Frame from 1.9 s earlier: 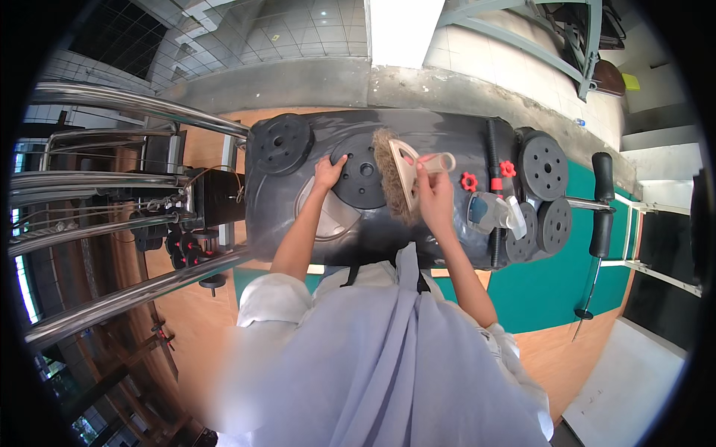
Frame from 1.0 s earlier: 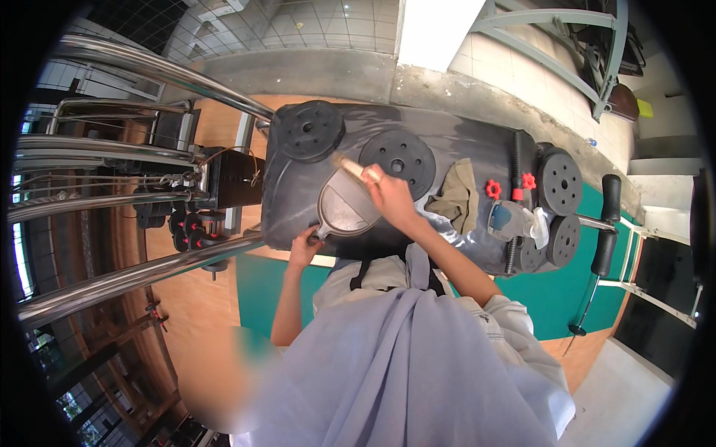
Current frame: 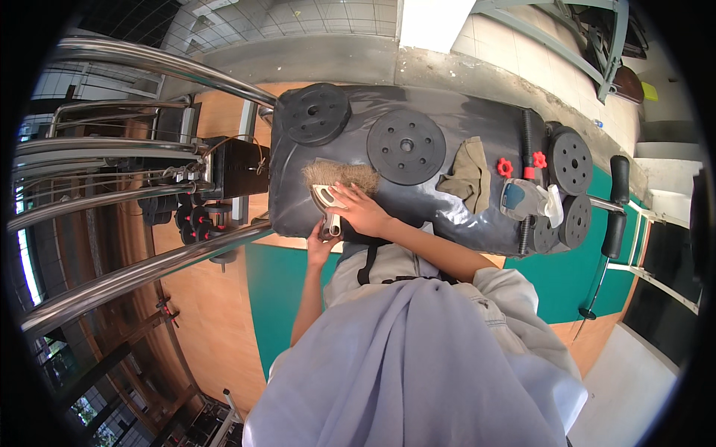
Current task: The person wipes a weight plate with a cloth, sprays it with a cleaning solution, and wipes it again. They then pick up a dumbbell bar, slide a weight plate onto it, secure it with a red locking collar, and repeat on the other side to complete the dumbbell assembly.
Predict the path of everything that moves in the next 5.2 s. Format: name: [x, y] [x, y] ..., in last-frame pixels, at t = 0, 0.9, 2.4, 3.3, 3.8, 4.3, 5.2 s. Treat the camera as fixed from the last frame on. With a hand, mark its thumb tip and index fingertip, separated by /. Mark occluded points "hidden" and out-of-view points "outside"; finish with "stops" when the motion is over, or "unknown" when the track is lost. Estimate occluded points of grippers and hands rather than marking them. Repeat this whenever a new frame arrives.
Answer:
small grey dustpan: [327, 208] [356, 189] hidden hidden hidden hidden hidden
black weight plate: [406, 146] [401, 143] [423, 148] stops
clear spray bottle with white nozzle: [528, 200] [534, 200] [503, 228] [538, 188] stops
olive cloth: [469, 174] [469, 174] [469, 174] [469, 174] [483, 150] [419, 125] [412, 172]
left hand: [341, 236]/[324, 217] [373, 149]/[359, 133] [402, 178]/[398, 155] [403, 187]/[373, 140] [401, 190]/[373, 137] [404, 191]/[369, 137] [381, 174]/[361, 135]
right hand: [344, 218]/[332, 211] [537, 187]/[535, 178] [491, 202]/[485, 198] [477, 206]/[515, 199] [480, 153]/[486, 142] [421, 143]/[416, 124] [426, 188]/[414, 171]

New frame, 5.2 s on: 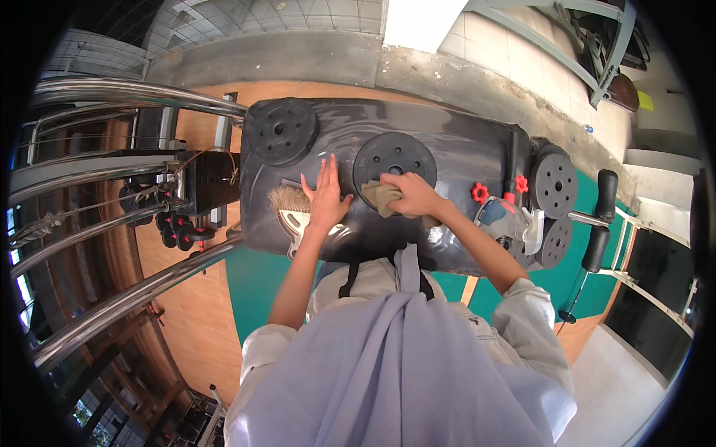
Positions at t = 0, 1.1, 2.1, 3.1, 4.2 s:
black weight plate: [395, 172] [393, 173] [409, 176] [390, 175] [379, 168]
olive cloth: [380, 197] [429, 157] [468, 161] [412, 146] [405, 218]
left hand: [349, 196]/[329, 156] [362, 209]/[361, 156] [409, 208]/[415, 149] [361, 158]/[382, 148] [348, 143]/[369, 142]
right hand: [395, 213]/[383, 194] [426, 181]/[422, 150] [469, 154]/[458, 135] [409, 159]/[408, 141] [394, 225]/[386, 212]

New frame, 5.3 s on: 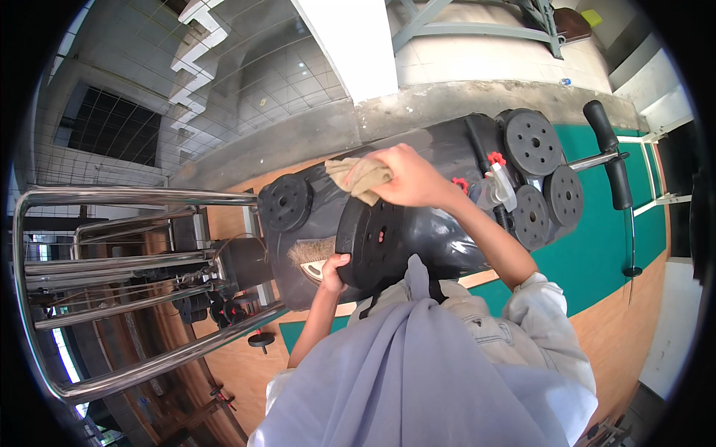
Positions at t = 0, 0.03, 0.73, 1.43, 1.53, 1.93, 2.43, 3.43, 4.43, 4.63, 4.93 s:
black weight plate: [374, 237] [375, 237] [342, 201] [329, 211] [334, 216] [353, 217] [365, 225] [350, 220] [334, 218] [340, 215] [332, 211]
clear spray bottle with white nozzle: [492, 190] [492, 190] [492, 190] [492, 190] [492, 188] [466, 230] [439, 242] [488, 186] stops
olive cloth: [358, 177] [353, 188] [402, 252] [418, 215] [418, 215] [418, 215] [418, 215] [418, 215] [355, 224] [301, 214] [334, 259]
left hand: [335, 257]/[358, 236] [342, 257]/[363, 238] [298, 238]/[311, 208] [277, 250]/[291, 215] [280, 254]/[294, 219] [296, 253]/[314, 222] [313, 255]/[334, 227] [294, 252]/[309, 226] [282, 255]/[298, 224] [289, 253]/[305, 220] [279, 258]/[313, 216]
right hand: [378, 186]/[365, 176] [371, 200]/[358, 187] [384, 245]/[382, 245] [475, 201]/[518, 177] [474, 186]/[492, 159] [459, 228]/[444, 218] [422, 235]/[408, 228] [483, 180]/[484, 167] [367, 255]/[359, 231] [312, 239]/[291, 219] [341, 282]/[322, 274]

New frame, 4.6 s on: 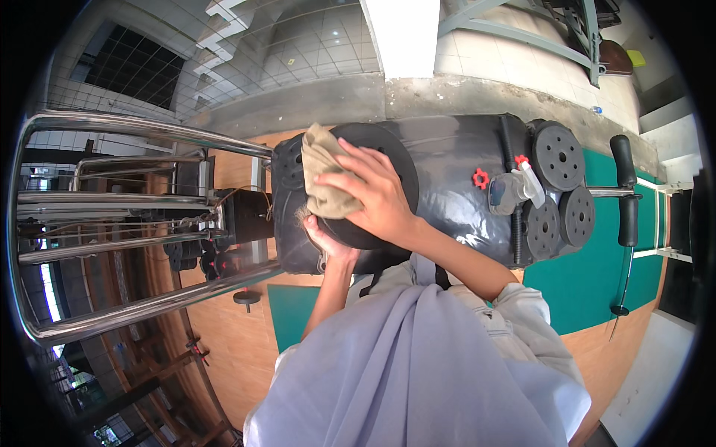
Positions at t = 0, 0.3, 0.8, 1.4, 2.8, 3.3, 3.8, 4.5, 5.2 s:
black weight plate: [362, 186] [358, 178] [351, 178] [360, 185] [350, 186] [362, 185] [368, 195] [363, 207] [295, 191]
olive cloth: [328, 173] [353, 228] [379, 214] [392, 153] [381, 225] [360, 237] [376, 124] [398, 158] [375, 236]
left hand: [301, 214]/[324, 183] [291, 217]/[337, 179] [287, 212]/[313, 176] [295, 219]/[320, 184] [290, 219]/[314, 182] [297, 206]/[329, 185] [301, 233]/[328, 197] [324, 262]/[349, 211] [312, 239]/[288, 187]
right hand: [333, 202]/[318, 176] [356, 253]/[339, 241] [381, 232]/[367, 223] [393, 167]/[393, 141] [377, 246]/[372, 234] [358, 254]/[343, 254] [379, 136]/[373, 107] [398, 171]/[401, 147] [352, 225]/[353, 215]

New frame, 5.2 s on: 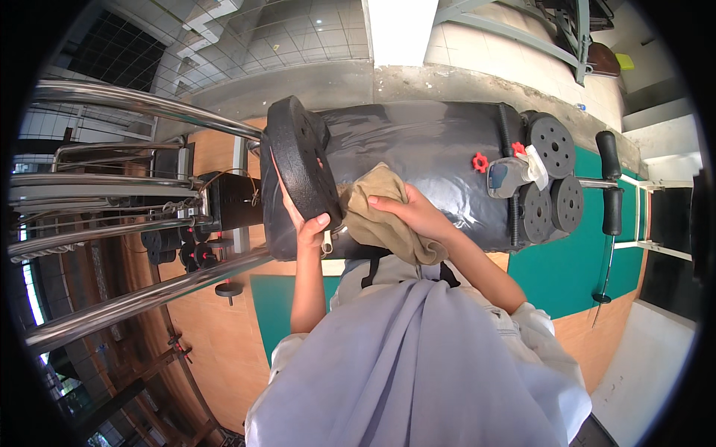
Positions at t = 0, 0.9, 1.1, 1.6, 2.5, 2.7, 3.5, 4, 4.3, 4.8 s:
black weight plate: [304, 164] [296, 134] [304, 137] [298, 138] [317, 141] stops
olive cloth: [386, 215] [430, 182] [431, 183] [430, 185] [430, 185] [430, 185] [433, 193] [433, 193] [438, 190] [440, 188]
red star-shaped locking collar: [480, 162] [480, 162] [480, 162] [480, 162] [480, 162] [480, 162] [429, 162] [395, 163] [390, 167] [418, 174]
left hand: [322, 216]/[291, 162] [318, 159]/[303, 120] [327, 167]/[318, 129] [324, 169]/[302, 131] [345, 177]/[332, 132] [347, 181]/[327, 135] [377, 171]/[353, 136] [392, 161]/[394, 154] [398, 174]/[389, 155] [423, 183]/[424, 158]
right hand: [368, 200]/[364, 192] [421, 206]/[423, 178] [418, 209]/[424, 179] [418, 209]/[425, 179] [415, 210]/[424, 178] [414, 209]/[427, 176] [475, 170]/[475, 152] [416, 188]/[430, 152] [429, 186]/[434, 164] [428, 178]/[435, 148]

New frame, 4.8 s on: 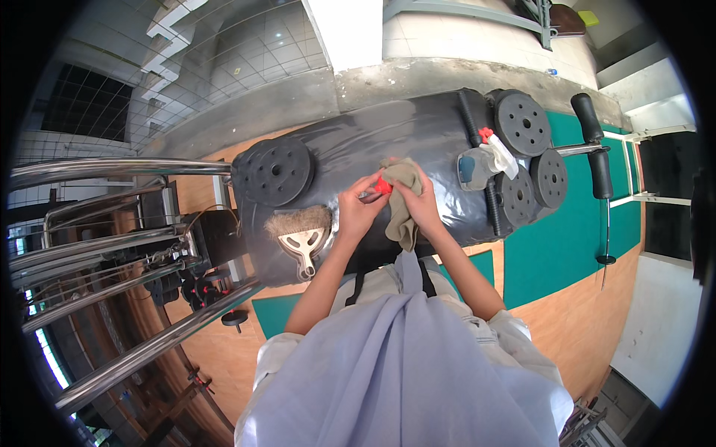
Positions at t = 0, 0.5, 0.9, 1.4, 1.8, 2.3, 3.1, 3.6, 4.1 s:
olive cloth: [403, 199] [406, 190] [414, 190] [418, 182] [395, 188] [367, 187] [402, 165] [407, 202] [447, 219]
red star-shaped locking collar: [383, 184] [381, 176] [370, 168] [352, 158] [346, 153] [340, 142] [345, 153] [343, 154] [338, 165]
left hand: [387, 195]/[382, 169] [388, 190]/[378, 163] [374, 182]/[357, 157] [352, 168]/[346, 149] [338, 162]/[348, 139] [322, 154]/[347, 135] [336, 167]/[347, 136] [347, 164]/[337, 149] [343, 170]/[327, 161]
right hand: [388, 190]/[391, 158] [396, 166]/[392, 145] [414, 157]/[391, 150] [405, 165]/[408, 134] [386, 194]/[385, 160] [357, 214]/[355, 188] [395, 168]/[397, 135] [411, 179]/[393, 180] [460, 200]/[443, 195]

